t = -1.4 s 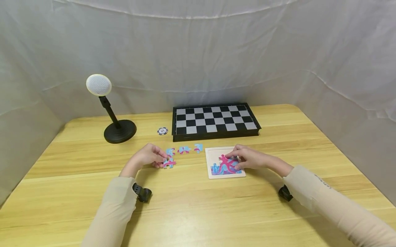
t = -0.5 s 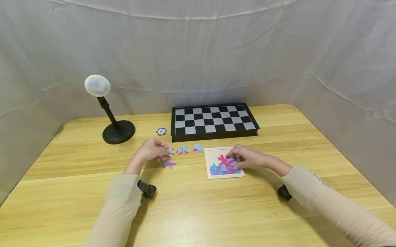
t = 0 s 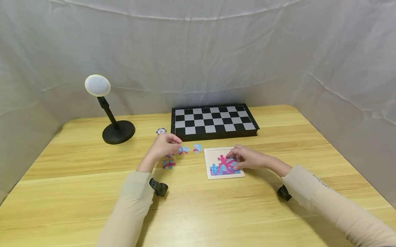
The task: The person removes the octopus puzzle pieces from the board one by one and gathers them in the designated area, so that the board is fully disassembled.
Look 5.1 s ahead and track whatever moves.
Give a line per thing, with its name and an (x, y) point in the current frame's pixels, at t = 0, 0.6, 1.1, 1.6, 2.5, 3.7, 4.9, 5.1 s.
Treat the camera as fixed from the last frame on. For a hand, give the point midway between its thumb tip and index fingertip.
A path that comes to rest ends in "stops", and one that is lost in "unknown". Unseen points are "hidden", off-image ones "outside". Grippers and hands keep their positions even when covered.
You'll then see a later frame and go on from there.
pink octopus center puzzle piece: (223, 161) (223, 161) (223, 161) (223, 161) (224, 161) (224, 159) (218, 156) (212, 155)
left hand: (183, 145) (202, 144) (215, 147) (222, 153) (223, 158) (223, 155) (216, 151) (210, 150)

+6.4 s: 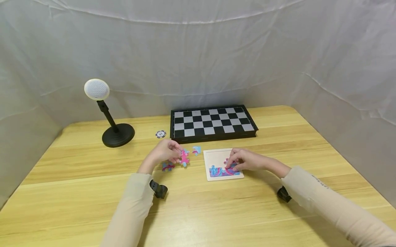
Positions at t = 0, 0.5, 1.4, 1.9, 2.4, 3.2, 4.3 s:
left hand: (183, 154) (180, 158) (182, 154) (193, 151) (209, 152) (224, 157) (229, 160)
right hand: (231, 170) (231, 170) (231, 170) (232, 168) (232, 165) (234, 161) (235, 161)

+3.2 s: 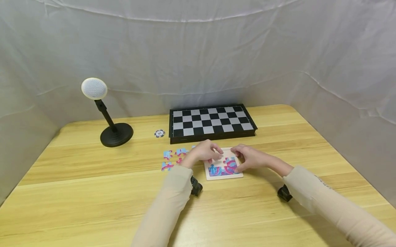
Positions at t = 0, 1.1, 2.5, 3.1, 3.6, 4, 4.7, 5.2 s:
blue puzzle piece with pink arc: (230, 162) (231, 162) (228, 159) (216, 157) (204, 156) (196, 156) (195, 159) (197, 161)
left hand: (223, 156) (228, 159) (226, 155) (214, 152) (203, 152) (195, 153) stops

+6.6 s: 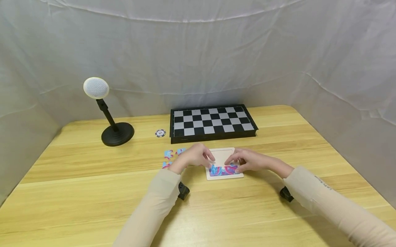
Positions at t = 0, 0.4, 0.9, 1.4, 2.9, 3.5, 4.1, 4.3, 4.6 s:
blue and purple corner puzzle piece: (214, 171) (214, 171) (214, 171) (214, 170) (212, 168) (203, 165) (187, 166) (182, 167) (176, 169)
left hand: (213, 164) (213, 167) (213, 167) (213, 166) (212, 161) (203, 159) (186, 160) (181, 161) (174, 163)

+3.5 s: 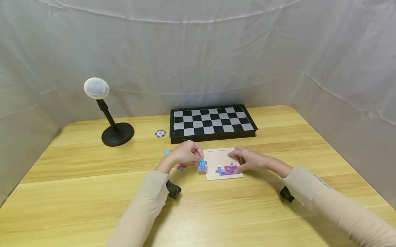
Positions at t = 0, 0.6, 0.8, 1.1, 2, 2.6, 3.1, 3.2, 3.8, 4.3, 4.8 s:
blue and purple corner puzzle piece: (202, 165) (187, 166) (181, 167) (175, 169) (167, 178) stops
left hand: (202, 159) (186, 160) (181, 161) (174, 163) (166, 171) (172, 164) (186, 159) (189, 158) (207, 159) (217, 162) (220, 166)

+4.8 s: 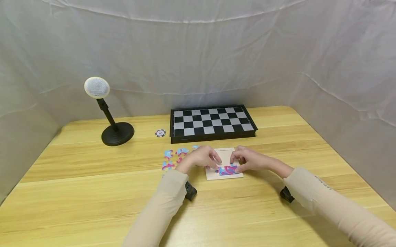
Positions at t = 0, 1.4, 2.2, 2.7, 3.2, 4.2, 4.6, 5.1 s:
pink, blue and purple edge puzzle piece: (223, 171) (224, 170) (224, 170) (219, 169) (209, 167) (186, 171) (182, 174) (182, 176)
left hand: (220, 166) (222, 168) (222, 166) (217, 164) (206, 164) (182, 167) (179, 170) (179, 171)

